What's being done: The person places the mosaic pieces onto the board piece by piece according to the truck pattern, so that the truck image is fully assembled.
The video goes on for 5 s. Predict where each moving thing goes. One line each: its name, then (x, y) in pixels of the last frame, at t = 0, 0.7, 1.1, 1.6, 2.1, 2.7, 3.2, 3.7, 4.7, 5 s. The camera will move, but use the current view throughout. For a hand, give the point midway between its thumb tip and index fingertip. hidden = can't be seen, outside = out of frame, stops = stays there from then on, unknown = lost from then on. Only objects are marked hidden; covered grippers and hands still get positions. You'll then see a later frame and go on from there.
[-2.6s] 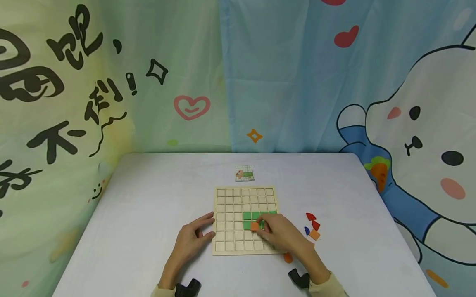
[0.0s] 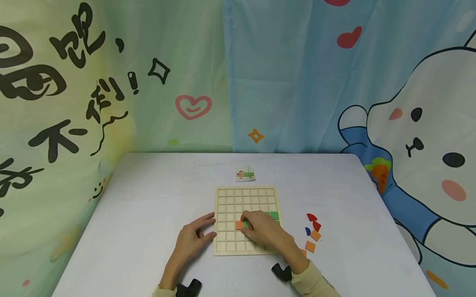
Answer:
orange square tile: hidden hidden hidden hidden (292, 247) (292, 247) (292, 248) (289, 245) (282, 240) (274, 237)
right hand: (247, 223) (255, 222) (270, 225) (291, 237) (296, 246) stops

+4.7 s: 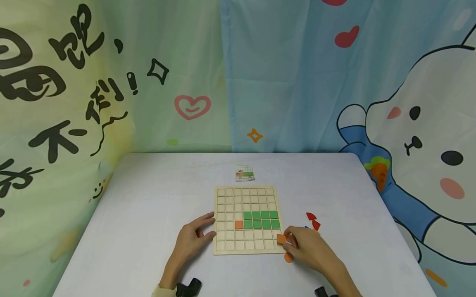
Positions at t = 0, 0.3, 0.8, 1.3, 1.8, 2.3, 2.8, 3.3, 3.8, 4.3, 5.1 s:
orange square tile: (281, 239) (273, 236) (263, 232) (252, 228) (241, 225) (237, 225) (233, 225) stops
right hand: (288, 239) (280, 237) (270, 233) (259, 228) (248, 225) (244, 224) (241, 224) (240, 224) (240, 223) (240, 223) (244, 221)

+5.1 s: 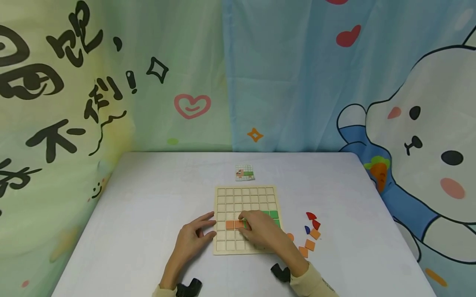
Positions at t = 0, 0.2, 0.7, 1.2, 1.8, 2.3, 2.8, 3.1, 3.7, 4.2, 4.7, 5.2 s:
orange square tile: (309, 245) (309, 245) (309, 245) (309, 245) (309, 245) (309, 245) (310, 244) (310, 243) (308, 240) (297, 237) (288, 235) (277, 234)
right hand: (244, 221) (252, 222) (274, 228) (297, 239) (313, 245) (315, 246) (315, 246) (316, 245) (314, 242) (303, 239) (294, 236) (284, 233)

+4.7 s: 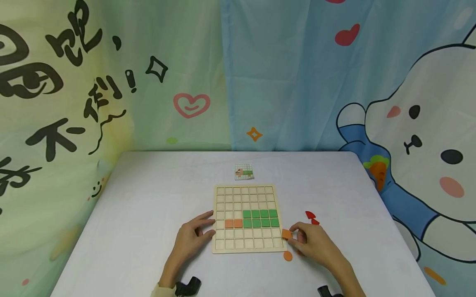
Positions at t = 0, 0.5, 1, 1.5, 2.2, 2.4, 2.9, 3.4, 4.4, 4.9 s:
orange square tile: (286, 234) (276, 232) (265, 229) (253, 229) (237, 225) (233, 226) (228, 225) (225, 224) (220, 224) (220, 224)
right hand: (293, 235) (283, 232) (271, 230) (259, 230) (245, 225) (241, 224) (237, 223) (234, 223) (229, 221) (229, 221)

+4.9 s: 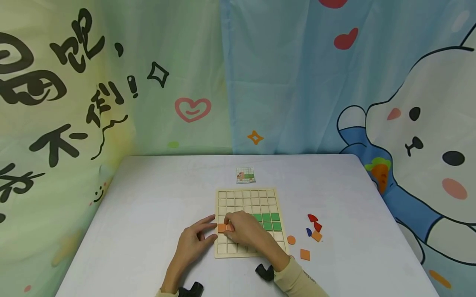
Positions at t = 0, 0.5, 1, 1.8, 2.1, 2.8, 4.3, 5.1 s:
orange square tile: (317, 236) (317, 236) (317, 236) (317, 236) (317, 236) (317, 237) (315, 233) (293, 227)
right hand: (231, 225) (235, 224) (260, 222) (305, 229) (316, 233) (323, 237) (322, 234) (300, 227)

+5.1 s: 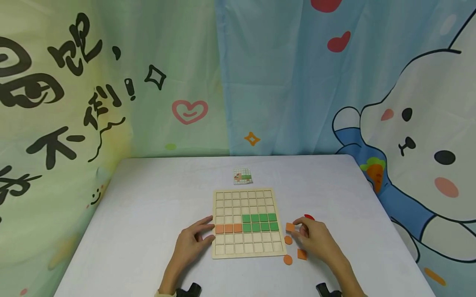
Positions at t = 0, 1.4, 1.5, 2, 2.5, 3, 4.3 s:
orange square tile: (290, 227) (261, 220) (259, 220) (251, 221) (245, 219) (239, 219) (237, 219)
right hand: (297, 227) (267, 219) (265, 219) (258, 220) (252, 218) (246, 217) (244, 216)

